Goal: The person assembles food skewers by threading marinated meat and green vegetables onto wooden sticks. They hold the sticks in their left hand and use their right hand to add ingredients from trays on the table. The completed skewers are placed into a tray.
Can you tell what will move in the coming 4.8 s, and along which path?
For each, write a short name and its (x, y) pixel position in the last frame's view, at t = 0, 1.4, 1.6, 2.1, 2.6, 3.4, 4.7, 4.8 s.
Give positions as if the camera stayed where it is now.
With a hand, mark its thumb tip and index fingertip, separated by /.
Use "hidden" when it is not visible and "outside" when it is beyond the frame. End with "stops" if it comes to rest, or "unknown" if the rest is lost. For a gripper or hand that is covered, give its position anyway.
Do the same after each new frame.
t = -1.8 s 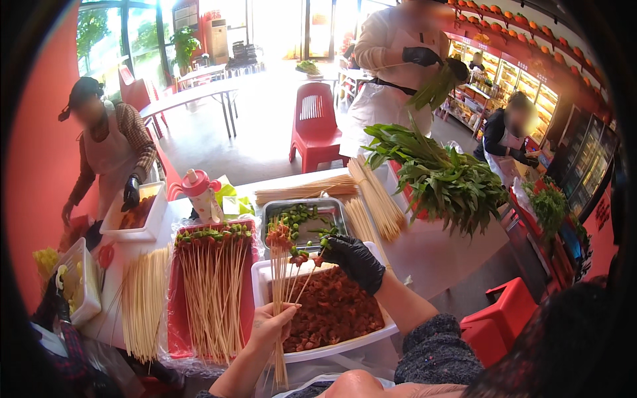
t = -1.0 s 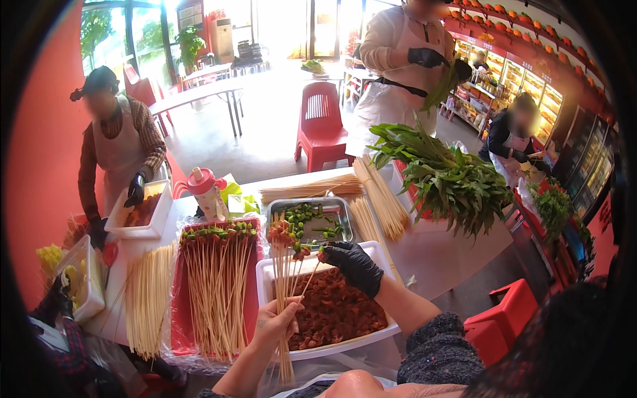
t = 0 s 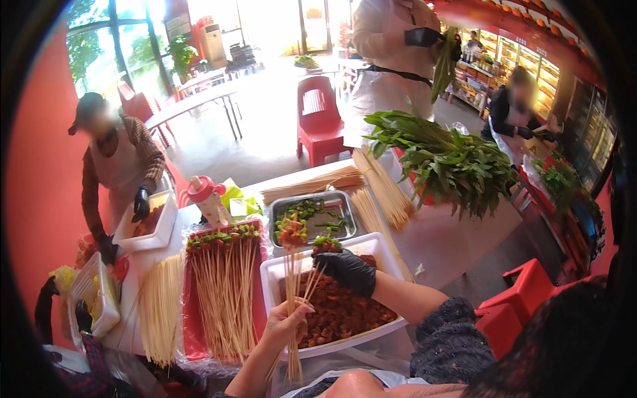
bunch of wooden skewers with meat: (292, 284) (205, 281) (223, 283) (231, 283) (278, 279) (274, 277) (290, 281) (290, 278)
finished meat and pepper skewers: (313, 281) (226, 270) hidden hidden hidden hidden hidden hidden
left hand: (305, 307)/(312, 310) (216, 289)/(221, 286) (232, 290)/(244, 291) (239, 302)/(245, 311) (282, 292)/(292, 290) (287, 293)/(286, 295) (299, 295)/(298, 298) (294, 295)/(294, 298)
right hand: (319, 255)/(314, 252) (330, 245)/(322, 239) (330, 245)/(322, 239) (329, 245)/(321, 239) (330, 230)/(326, 221) (300, 227)/(303, 224) (348, 222)/(341, 220) (342, 223)/(335, 221)

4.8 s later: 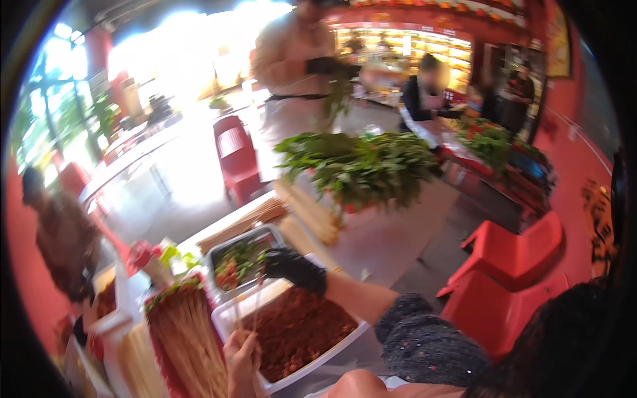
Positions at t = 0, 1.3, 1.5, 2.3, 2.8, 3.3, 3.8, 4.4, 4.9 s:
bunch of wooden skewers with meat: (242, 320) (226, 316) (244, 319) (236, 323) (243, 325) (247, 324) (244, 324) (242, 326) (233, 325)
green pepper pieces: hidden hidden hidden hidden (262, 265) (266, 264) (263, 263) (264, 272) (232, 280)
right hand: (271, 256)/(265, 256) (256, 267)/(250, 267) (262, 263)/(256, 263) (258, 264)/(258, 261) (268, 261)/(263, 260) (272, 266)/(265, 264) (273, 261)/(267, 258) (268, 272)/(263, 270) (243, 261)/(241, 263)

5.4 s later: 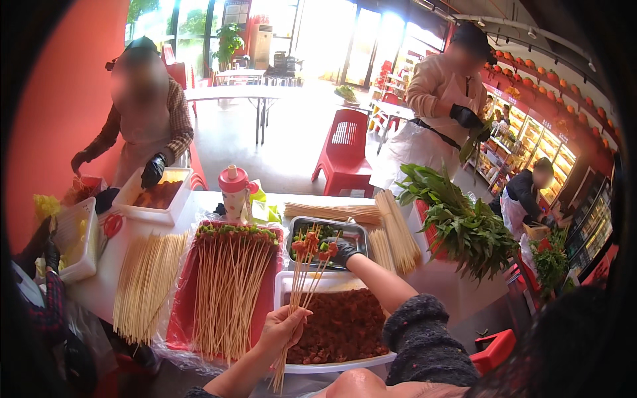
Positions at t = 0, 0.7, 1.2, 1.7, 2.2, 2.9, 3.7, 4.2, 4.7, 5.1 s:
bunch of wooden skewers with meat: (299, 292) (303, 301) (304, 302) (304, 301) (298, 298) (290, 298) (305, 303) stops
left hand: (299, 309)/(307, 315) (308, 320)/(313, 319) (309, 319)/(314, 319) (308, 319)/(313, 319) (296, 309)/(307, 314) (291, 309)/(303, 311) (305, 315)/(314, 315) stops
right hand: (317, 250)/(317, 248) (363, 254)/(356, 252) (370, 254)/(363, 252) (360, 259)/(353, 257) (356, 261)/(349, 259) (314, 245)/(317, 247) (351, 253)/(345, 244) (349, 258)/(346, 247) (360, 254)/(356, 248) (363, 253)/(353, 252)

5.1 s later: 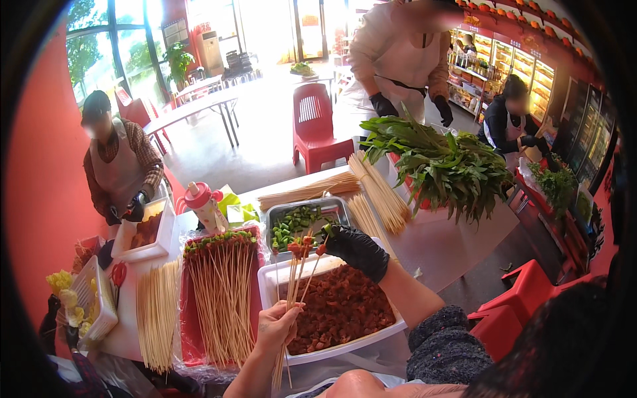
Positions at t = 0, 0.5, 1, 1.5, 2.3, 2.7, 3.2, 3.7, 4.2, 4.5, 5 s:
green pepper pieces: (327, 231) (325, 235) (320, 243) hidden hidden hidden hidden hidden hidden hidden hidden
green pepper pieces: hidden hidden hidden hidden hidden hidden (315, 219) (321, 236) (322, 238) (321, 241) (319, 247)
left hand: (296, 306)/(303, 307) (296, 307)/(302, 309) (295, 307)/(301, 307) (296, 307)/(303, 302) (291, 306)/(289, 297) (291, 307)/(290, 306) (291, 304)/(291, 306) (297, 308)/(296, 309) stops
right hand: (337, 227)/(326, 228) (331, 234)/(325, 230) (326, 239)/(321, 237) (324, 245)/(318, 223) (317, 218)/(311, 209) (307, 225)/(307, 222) (319, 216)/(313, 216) (329, 231)/(320, 233) (331, 234)/(323, 234) unknown

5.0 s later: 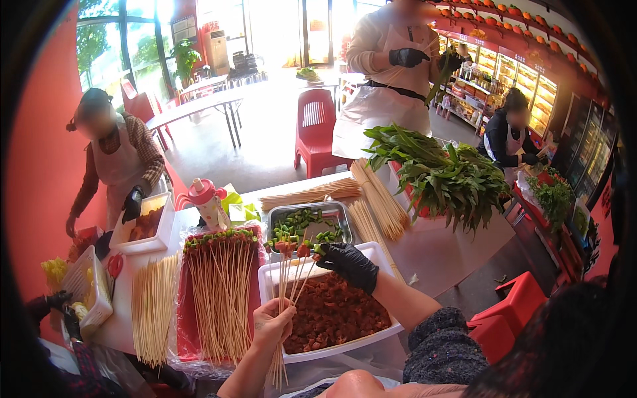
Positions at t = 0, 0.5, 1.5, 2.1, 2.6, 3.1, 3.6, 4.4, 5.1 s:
left hand: (293, 307)/(293, 308) (293, 306)/(292, 308) (287, 305)/(290, 302) (289, 302)/(294, 302) (298, 308)/(300, 306) (299, 309)/(301, 308) (297, 309)/(301, 307) (294, 304)/(309, 311) (287, 301)/(298, 294)
right hand: (325, 246)/(318, 247) (325, 246)/(318, 250) (321, 223)/(316, 224) (318, 231)/(319, 229) (336, 236)/(325, 238) (342, 234)/(331, 234) (332, 242)/(325, 240) (331, 244)/(324, 242) (300, 242)/(302, 238)

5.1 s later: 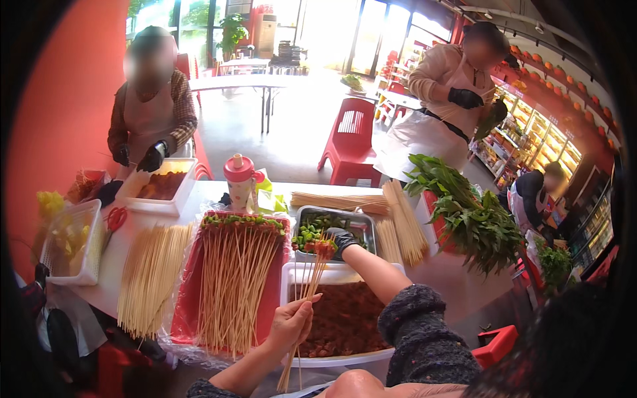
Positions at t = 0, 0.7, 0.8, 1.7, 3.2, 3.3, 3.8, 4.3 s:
left hand: (309, 303)/(319, 298) (310, 301)/(319, 297) (307, 301)/(317, 297) (313, 308)/(324, 313) (317, 308)/(324, 316) unknown
right hand: (320, 245)/(322, 241) (317, 239)/(319, 235) (316, 237)/(319, 233) (360, 248)/(355, 242) (365, 253)/(365, 237) (362, 254)/(362, 239) (359, 257)/(359, 242) (360, 257)/(357, 246)

